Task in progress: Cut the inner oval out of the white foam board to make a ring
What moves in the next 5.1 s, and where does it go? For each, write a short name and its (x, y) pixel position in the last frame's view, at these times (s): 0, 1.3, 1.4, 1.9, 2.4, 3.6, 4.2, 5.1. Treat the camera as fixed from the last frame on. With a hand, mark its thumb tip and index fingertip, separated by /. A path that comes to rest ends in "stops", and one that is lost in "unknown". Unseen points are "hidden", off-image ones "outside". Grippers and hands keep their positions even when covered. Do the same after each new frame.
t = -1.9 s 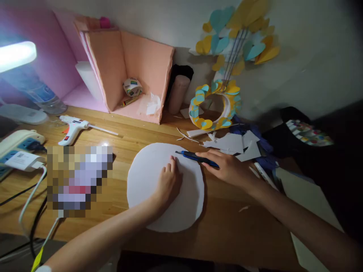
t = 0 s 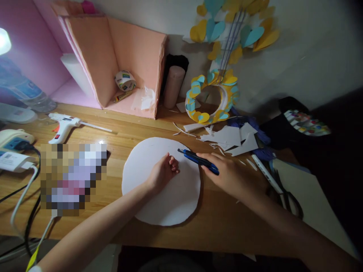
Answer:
white oval foam board: (161, 181) (161, 181) (168, 181) (169, 182) (168, 182) (172, 182) (171, 182) (168, 181)
blue utility knife: (199, 161) (211, 183) (210, 172) (208, 160) (209, 170) (218, 179) (216, 179) (211, 175)
left hand: (170, 153)/(170, 164) (174, 167)/(173, 169) (148, 173)/(143, 162) (184, 186)/(182, 164) (187, 179)/(184, 157) (190, 186)/(183, 159) (188, 185)/(180, 159) (186, 181)/(182, 158)
right hand: (206, 164)/(197, 155) (216, 188)/(210, 174) (216, 177)/(209, 165) (215, 165)/(206, 154) (215, 175)/(206, 161) (222, 183)/(216, 169) (222, 183)/(215, 170) (218, 182)/(210, 168)

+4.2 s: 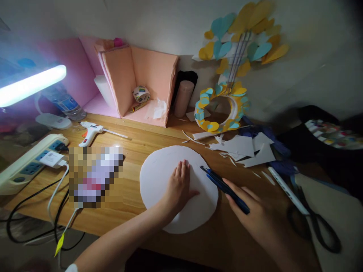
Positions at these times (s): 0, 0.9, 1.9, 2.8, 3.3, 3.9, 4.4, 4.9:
white oval foam board: (179, 189) (177, 188) (177, 187) (179, 190) (178, 202) (181, 203) (200, 201) (195, 215)
blue utility knife: (225, 189) (220, 185) (229, 196) (230, 184) (213, 240) (223, 178) (248, 192) (278, 209)
left hand: (196, 193)/(189, 166) (194, 189)/(190, 166) (195, 189)/(191, 166) (152, 196)/(145, 180) (151, 176)/(143, 166) (141, 224)/(137, 208) (158, 235)/(168, 207) (194, 250)/(213, 237)
right hand: (232, 193)/(224, 180) (227, 192)/(219, 177) (236, 200)/(223, 185) (236, 190)/(233, 181) (228, 254)/(214, 232) (226, 186)/(226, 177) unknown

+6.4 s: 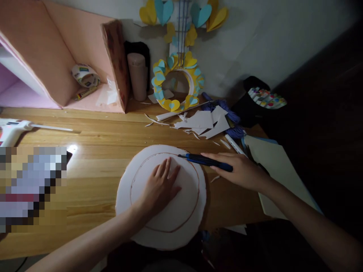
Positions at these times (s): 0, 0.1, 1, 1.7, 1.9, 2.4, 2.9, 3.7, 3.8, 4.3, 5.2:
white oval foam board: (161, 197) (161, 196) (161, 195) (153, 187) stops
blue utility knife: (206, 161) (207, 162) (218, 177) (187, 147) (187, 147) (196, 152) (191, 156) (200, 160) (201, 161) (198, 157) (196, 160)
left hand: (177, 185)/(178, 166) (177, 185)/(178, 166) (178, 184)/(180, 166) (170, 186)/(167, 167) (168, 177)/(167, 160) stops
right hand: (216, 166)/(202, 152) (216, 167)/(201, 154) (224, 184)/(213, 167) (196, 148)/(182, 140) (195, 150)/(182, 140) (205, 156)/(193, 146) (201, 160)/(189, 149) (208, 165)/(195, 153) (210, 164)/(196, 152) (207, 161)/(193, 149) (204, 164)/(194, 153)

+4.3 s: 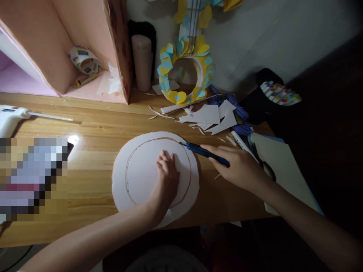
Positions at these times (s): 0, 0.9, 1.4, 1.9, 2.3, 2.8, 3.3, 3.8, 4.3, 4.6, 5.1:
blue utility knife: (205, 153) (203, 156) (204, 170) (220, 183) (206, 169) (208, 170) (207, 170) (207, 171) (207, 172) (207, 171) (205, 167)
right hand: (214, 157)/(200, 145) (211, 161)/(200, 149) (210, 178)/(203, 161) (221, 188)/(214, 166) (211, 177)/(203, 159) (214, 178)/(206, 160) (214, 179)/(205, 160) (214, 179)/(205, 160) (213, 179)/(204, 161) (214, 178)/(205, 160) (211, 174)/(200, 157)

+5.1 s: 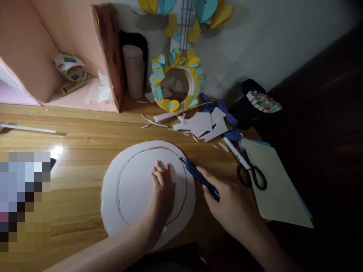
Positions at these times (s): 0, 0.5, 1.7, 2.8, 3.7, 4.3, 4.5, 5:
blue utility knife: (201, 178) (199, 182) (203, 173) (209, 177) (208, 178) (209, 182) (211, 190) (203, 170)
left hand: (169, 182)/(168, 165) (168, 182)/(168, 165) (169, 184)/(165, 166) (171, 178)/(170, 160) (172, 179)/(169, 160) (172, 179)/(169, 159) (172, 178)/(169, 160) (169, 170)/(161, 162)
right hand: (207, 185)/(196, 167) (205, 191)/(195, 171) (213, 183)/(200, 166) (218, 184)/(206, 166) (217, 185)/(203, 168) (216, 190)/(204, 172) (217, 198)/(204, 177) (210, 177)/(198, 161)

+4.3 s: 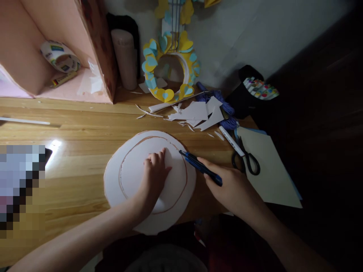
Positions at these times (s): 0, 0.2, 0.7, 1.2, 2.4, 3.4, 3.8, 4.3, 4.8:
white oval foam board: (150, 182) (150, 182) (148, 180) (145, 176) (145, 175) (144, 175) (143, 175) (151, 171) (155, 174)
blue utility knife: (201, 167) (204, 174) (197, 157) (191, 151) (194, 159) (196, 178) (199, 188) (203, 171) (212, 180)
left hand: (167, 166)/(163, 148) (167, 166)/(164, 148) (163, 157)/(156, 150) (158, 158)/(162, 148) (159, 160)/(162, 148) (159, 158)/(162, 148) (160, 157)/(162, 148) (114, 175)/(105, 162) (119, 175)/(107, 163)
right hand: (208, 174)/(197, 158) (209, 181)/(197, 162) (203, 163)/(191, 148) (198, 158)/(187, 144) (201, 165)/(189, 151) (202, 185)/(192, 167) (204, 196)/(196, 176) (205, 176)/(198, 159) (213, 183)/(208, 168)

